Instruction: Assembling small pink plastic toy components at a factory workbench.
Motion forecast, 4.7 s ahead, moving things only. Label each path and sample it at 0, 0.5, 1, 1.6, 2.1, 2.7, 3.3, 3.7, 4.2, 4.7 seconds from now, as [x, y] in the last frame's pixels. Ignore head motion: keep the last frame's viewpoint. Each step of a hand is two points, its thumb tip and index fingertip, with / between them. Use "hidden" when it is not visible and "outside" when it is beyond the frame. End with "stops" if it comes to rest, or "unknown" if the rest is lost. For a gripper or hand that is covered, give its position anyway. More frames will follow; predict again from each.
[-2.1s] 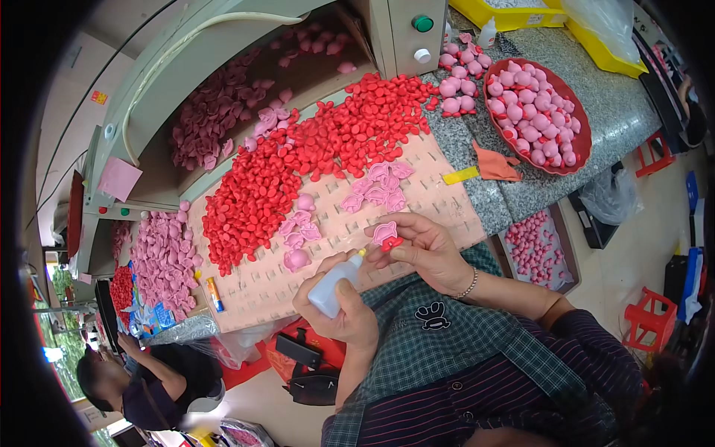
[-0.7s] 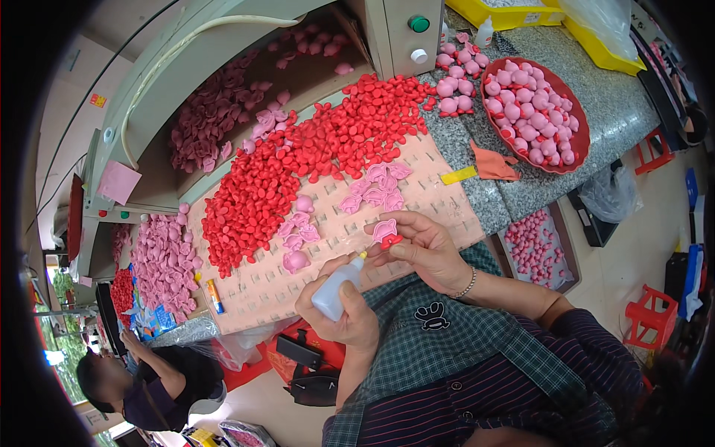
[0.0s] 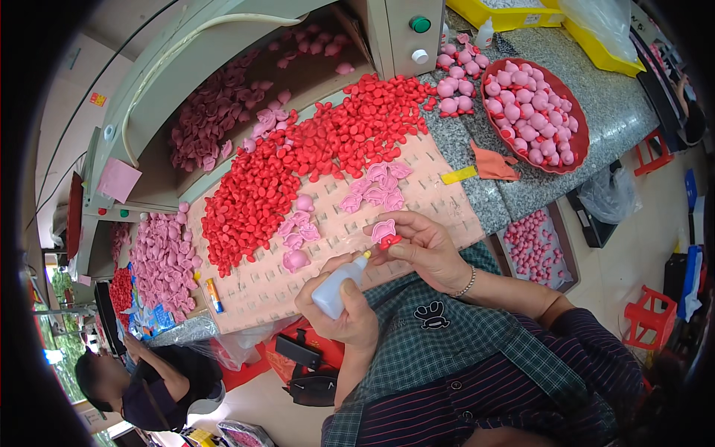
translucent glue bottle with yellow tip: [338, 287] [338, 287] [332, 286] [336, 274] [336, 272] [338, 271] [339, 274] [341, 278] [342, 279] [345, 282]
left hand: [345, 278]/[324, 277] [346, 277]/[324, 275] [336, 277]/[321, 270] [334, 270]/[321, 264] [334, 268]/[323, 262] [336, 265]/[324, 261] [339, 268]/[326, 264] [347, 271]/[327, 267] [348, 273]/[328, 269] [354, 272]/[332, 269]

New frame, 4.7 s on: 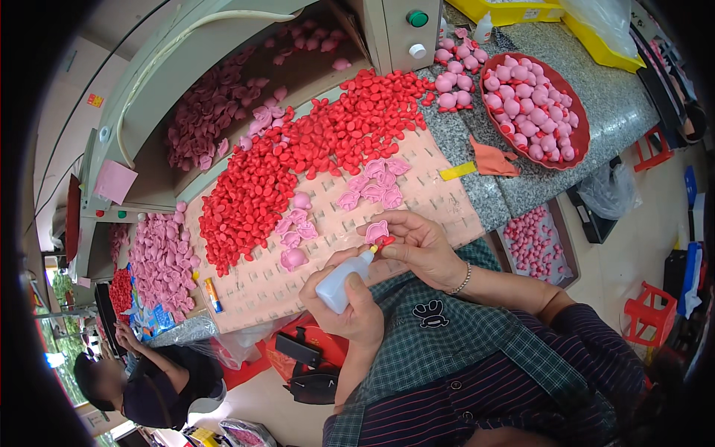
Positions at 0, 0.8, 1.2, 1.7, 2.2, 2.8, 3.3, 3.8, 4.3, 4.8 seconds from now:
translucent glue bottle with yellow tip: [343, 282] [335, 290] [330, 292] [338, 290] [342, 287] [343, 285] [345, 285] [345, 286] [310, 266] [337, 238]
left hand: [352, 271]/[330, 268] [339, 283]/[322, 275] [329, 289]/[315, 281] [341, 288]/[322, 282] [348, 281]/[327, 278] [348, 279]/[330, 272] [352, 279]/[328, 275] [355, 279]/[330, 277] [294, 275]/[294, 263] [354, 232]/[328, 222]

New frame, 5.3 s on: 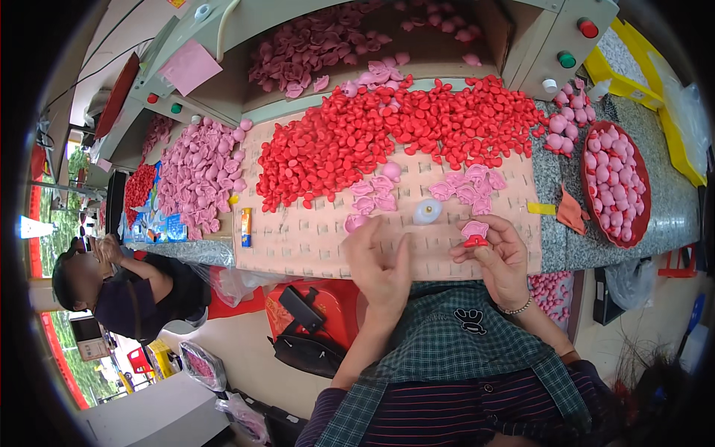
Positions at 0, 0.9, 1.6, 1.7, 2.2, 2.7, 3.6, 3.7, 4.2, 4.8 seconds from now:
pink toy half with red feet: [476, 232] [470, 241] [451, 260] [450, 261] [443, 263] [434, 269] [428, 280] [427, 280] [432, 268] [428, 270]
pink rounded toy shell half: [355, 222] hidden [394, 252] [392, 250] [392, 255] [405, 271] [424, 277] [423, 277] [424, 265] [424, 264]
left hand: [405, 241]/[379, 219] [387, 254]/[387, 234] [386, 262]/[400, 240] [388, 262]/[400, 238] [393, 270]/[395, 246] [415, 290]/[407, 261] [424, 298]/[428, 270] [426, 297]/[430, 268] [435, 284]/[437, 255] [428, 265]/[431, 249]
right hand: [480, 247]/[478, 214] [482, 254]/[472, 220] [465, 272]/[446, 242] [464, 271]/[444, 243] [459, 273]/[437, 243] [451, 274]/[428, 250] [439, 282]/[425, 262] [438, 281]/[424, 262] [442, 271]/[426, 252] [434, 271]/[421, 250]

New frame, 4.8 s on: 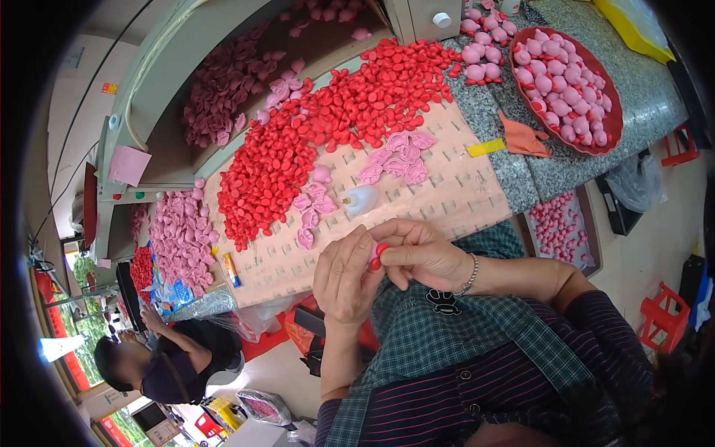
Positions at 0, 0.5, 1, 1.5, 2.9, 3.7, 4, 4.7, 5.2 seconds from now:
pink toy half with red feet: [378, 255] [385, 258] [406, 249] [400, 263] [398, 258] [398, 255] [390, 242] [379, 252] [384, 255]
pink rounded toy shell half: [373, 250] [382, 251] [401, 256] [395, 267] [393, 259] [391, 256] [385, 245] [383, 245] [392, 250]
left hand: [378, 250]/[366, 235] [386, 259]/[382, 234] [398, 266]/[384, 257] [392, 275]/[378, 271] [385, 271]/[380, 262] [388, 264]/[376, 253] [392, 255]/[374, 242] [366, 259]/[372, 230] [394, 259]/[386, 230]
right hand: [386, 253]/[368, 237] [391, 249]/[380, 251] [414, 262]/[391, 232] [404, 278]/[381, 252] [410, 257]/[389, 251] [401, 259]/[386, 248] [397, 248]/[381, 242] [392, 254]/[378, 229] [395, 260]/[382, 245]

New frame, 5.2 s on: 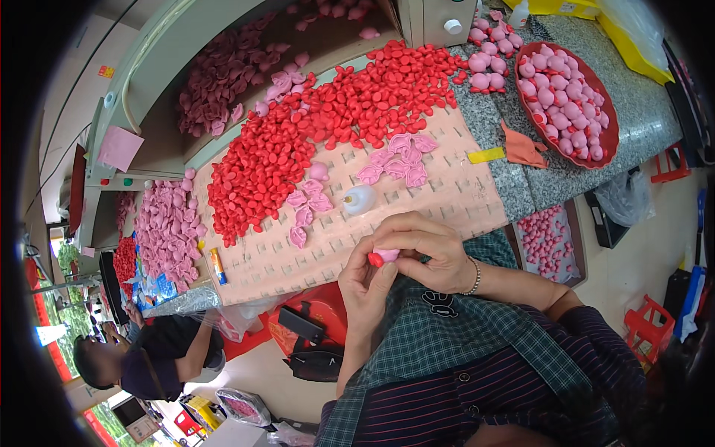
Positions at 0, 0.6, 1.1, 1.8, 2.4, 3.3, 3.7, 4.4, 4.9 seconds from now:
pink toy half with red feet: [381, 257] [380, 260] [383, 256] [415, 222] [394, 233] [379, 240] [393, 249] [398, 235] [399, 237]
pink rounded toy shell half: [389, 253] [387, 256] [390, 251] [413, 234] [397, 242] [386, 245] [389, 248] [391, 238] [391, 240]
left hand: [391, 261]/[383, 232] [395, 260]/[385, 234] [400, 256]/[391, 232] [408, 247]/[395, 232] [385, 246]/[380, 242] [373, 248]/[367, 249] [384, 258]/[375, 256] [390, 252]/[381, 249] [390, 253]/[382, 253]
right hand: [392, 263]/[380, 247] [396, 262]/[382, 247] [397, 259]/[387, 243] [429, 225]/[403, 218] [404, 241]/[384, 223] [384, 254]/[374, 230] [405, 256]/[384, 237] [413, 235]/[384, 229] [414, 239]/[383, 227]

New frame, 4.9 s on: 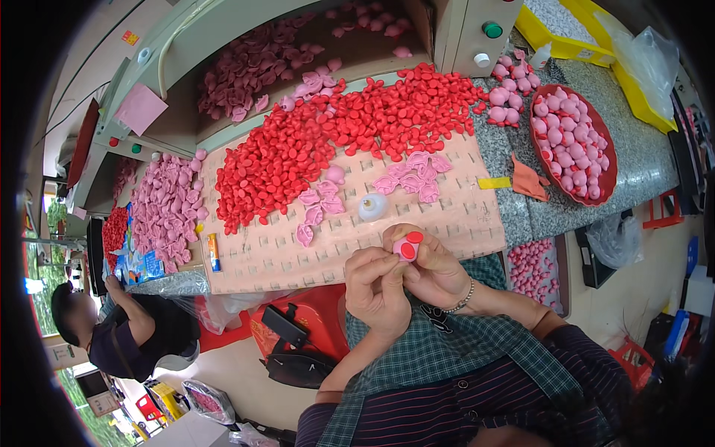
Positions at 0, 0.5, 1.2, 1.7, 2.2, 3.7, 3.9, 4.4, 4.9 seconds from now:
pink toy half with red feet: [409, 246] [395, 245] [389, 247] [389, 245] [393, 242] [404, 242] [405, 241] [409, 245] [406, 247]
left hand: [398, 261]/[390, 259] [384, 255]/[380, 254] [399, 262]/[377, 234] [393, 255]/[376, 231] [388, 252]/[385, 226] [393, 245]/[397, 234] [391, 246]/[397, 235] [412, 260]/[401, 238] [406, 257]/[399, 238]
right hand: [424, 249]/[395, 234] [409, 253]/[392, 236] [397, 255]/[390, 232] [396, 258]/[391, 231] [401, 250]/[398, 231] [408, 250]/[405, 230] [408, 254]/[407, 231] [415, 256]/[411, 237] [410, 257]/[408, 238]

